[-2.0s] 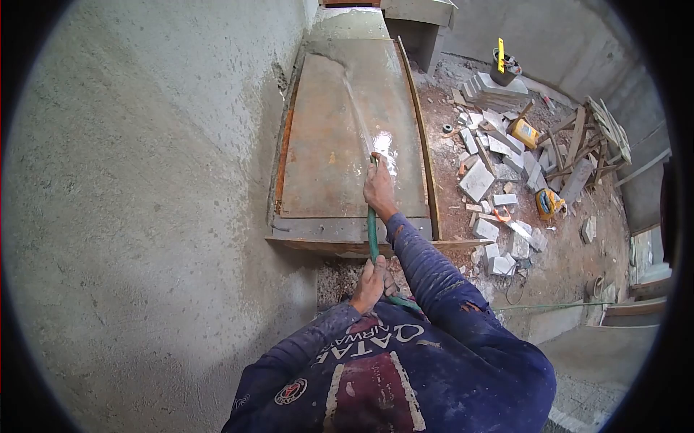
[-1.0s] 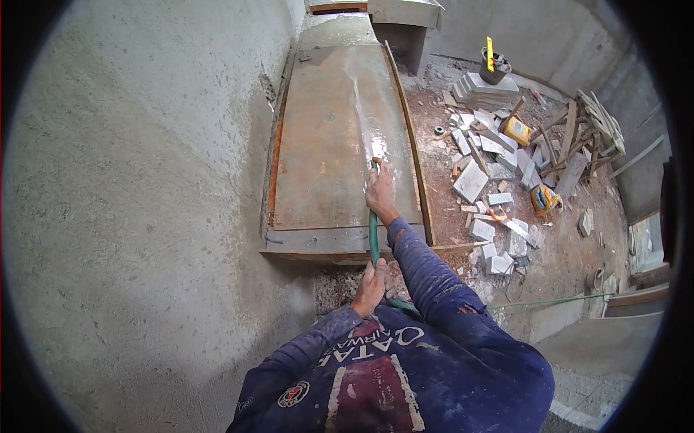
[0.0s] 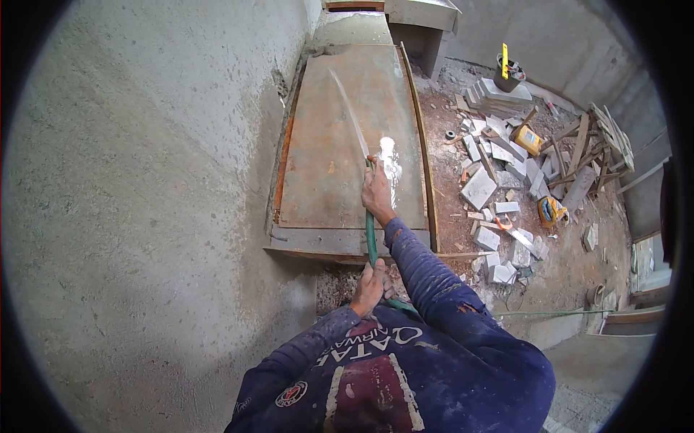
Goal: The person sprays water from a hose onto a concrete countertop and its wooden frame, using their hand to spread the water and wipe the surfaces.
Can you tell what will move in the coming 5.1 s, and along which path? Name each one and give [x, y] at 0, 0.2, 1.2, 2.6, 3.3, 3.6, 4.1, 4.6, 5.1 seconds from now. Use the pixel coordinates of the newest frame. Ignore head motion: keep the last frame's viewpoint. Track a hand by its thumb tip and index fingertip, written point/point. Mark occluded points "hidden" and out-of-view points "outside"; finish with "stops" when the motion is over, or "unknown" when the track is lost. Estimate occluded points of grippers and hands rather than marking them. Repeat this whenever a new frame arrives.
green garden hose: [370, 236] [372, 235] [359, 239] [361, 246] [355, 266] [357, 282] [371, 298] [426, 291] [446, 299]
left hand: [379, 259]/[383, 271] [380, 258]/[385, 269] [372, 262]/[377, 275] [373, 268]/[375, 280] [371, 289]/[378, 300] [372, 306]/[380, 314] [391, 324]/[396, 329] [435, 317]/[437, 322] [455, 325]/[457, 330]
right hand: [368, 169]/[371, 157] [373, 166]/[375, 156] [346, 175]/[348, 162] [351, 174]/[353, 162] [327, 210]/[324, 200] [317, 229]/[316, 222] [320, 245]/[315, 236] [411, 230]/[410, 217] [431, 240]/[431, 227]

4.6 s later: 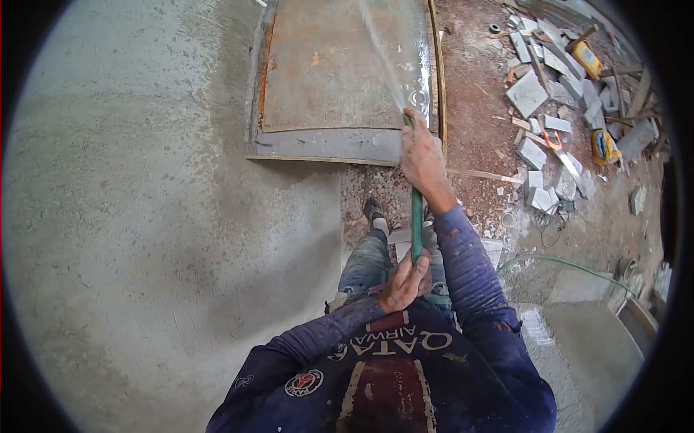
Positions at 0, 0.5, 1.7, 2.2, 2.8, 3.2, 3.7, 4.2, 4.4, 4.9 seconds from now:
green garden hose: [416, 220] [443, 236] [341, 270] [346, 272] [361, 255] [355, 250] [372, 238] [509, 166] [560, 140] [602, 83]
left hand: [423, 257]/[429, 262] [447, 274]/[452, 279] [356, 302]/[367, 304] [358, 296]/[370, 298] [360, 285]/[367, 288] [364, 281]/[369, 285] [382, 271]/[387, 277] [515, 205]/[514, 209] [566, 182]/[560, 188] [613, 119]/[610, 126]
right hand: [404, 134]/[405, 116] [434, 150]/[436, 132] [307, 185]/[306, 163] [322, 181]/[327, 152] [384, 168]/[397, 148] [350, 161]/[356, 136] [365, 142]/[370, 117] [497, 65]/[495, 46] [543, 48]/[535, 31] outside

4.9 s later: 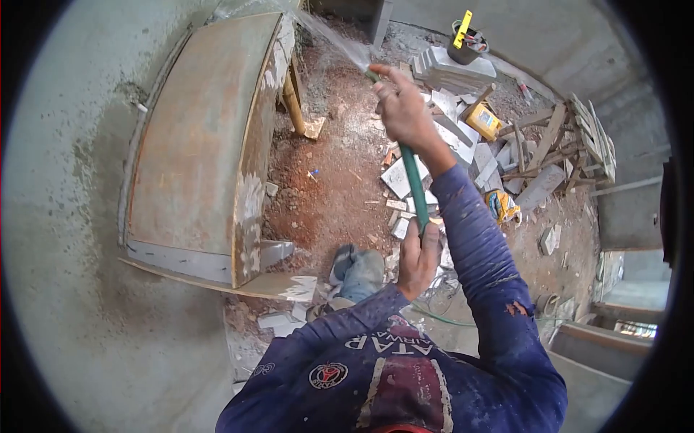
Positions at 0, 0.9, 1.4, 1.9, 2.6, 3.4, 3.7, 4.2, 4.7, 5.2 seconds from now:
green garden hose: [415, 184] outside outside outside outside outside outside outside outside outside
left hand: [431, 224]/[436, 228] [468, 54]/[473, 73] [450, 8]/[454, 19] outside outside outside outside outside outside outside
right hand: [380, 84]/[375, 74] outside outside outside outside outside outside outside outside outside

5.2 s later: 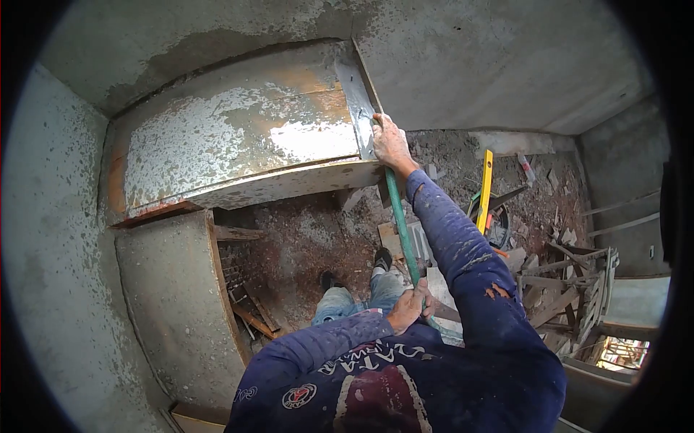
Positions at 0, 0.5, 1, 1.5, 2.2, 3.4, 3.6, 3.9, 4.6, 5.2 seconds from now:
green garden hose: [401, 222] [404, 212] [410, 203] [415, 199] [416, 199] [439, 188] [441, 186] [450, 185] [463, 188] [442, 195]
left hand: [422, 280]/[429, 304] [427, 263]/[435, 284] [434, 253]/[443, 275] [440, 249]/[447, 272] [438, 252]/[445, 272] [464, 239]/[466, 264] [469, 237]/[470, 262] [479, 236]/[476, 261] [491, 246]/[484, 270] [459, 256]/[461, 280]
right hand: [376, 126]/[376, 116] [381, 117]/[381, 108] [385, 111]/[384, 100] [384, 109]/[381, 99] [383, 111]/[381, 103] [383, 119]/[374, 115] [381, 120]/[371, 120] [382, 127]/[371, 127] [397, 125]/[386, 124] [408, 103]/[402, 98]

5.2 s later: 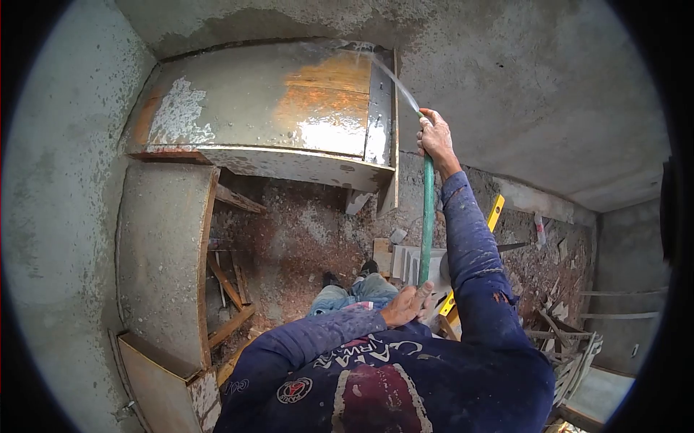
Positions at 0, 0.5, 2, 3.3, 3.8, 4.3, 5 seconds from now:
green garden hose: [428, 216] [441, 213] [467, 195] [446, 183] [437, 184] [426, 180] [450, 153]
left hand: [426, 283]/[423, 309] [445, 282]/[437, 305] [490, 260]/[472, 290] [479, 246]/[468, 279] [463, 252]/[453, 282] [449, 248]/[443, 277] [476, 214]/[471, 244]
right hand: [423, 120]/[419, 114] [415, 122]/[407, 117] [399, 147]/[387, 150] [376, 129]/[363, 128] [377, 122]/[365, 119] [384, 109]/[375, 105] [400, 91]/[391, 90]

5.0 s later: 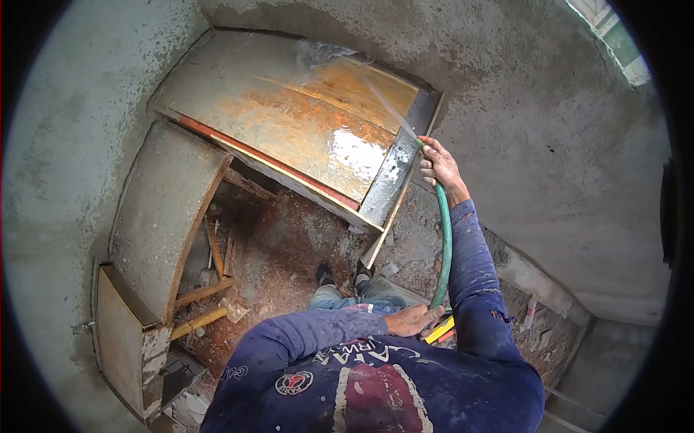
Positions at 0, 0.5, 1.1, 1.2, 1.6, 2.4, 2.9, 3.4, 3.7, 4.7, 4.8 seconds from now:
green garden hose: [447, 236] [460, 224] [465, 220] [466, 220] [462, 220] [439, 229] [445, 231] [430, 216] [428, 215] [422, 214] [420, 214]
left hand: [441, 309]/[426, 330] [461, 297]/[445, 319] [469, 292]/[450, 317] [469, 290]/[450, 317] [471, 291]/[451, 319] [465, 296]/[445, 323] [460, 308]/[442, 328] [448, 291]/[430, 318] [447, 288]/[430, 317] stops
right hand: [427, 147]/[419, 141] [431, 140]/[423, 134] [435, 139]/[425, 133] [434, 138]/[425, 132] [422, 143]/[413, 139] [372, 168]/[360, 167] [382, 163]/[372, 159] [387, 136]/[382, 128] [387, 137]/[383, 128] [373, 142]/[368, 132] [372, 141]/[367, 132]

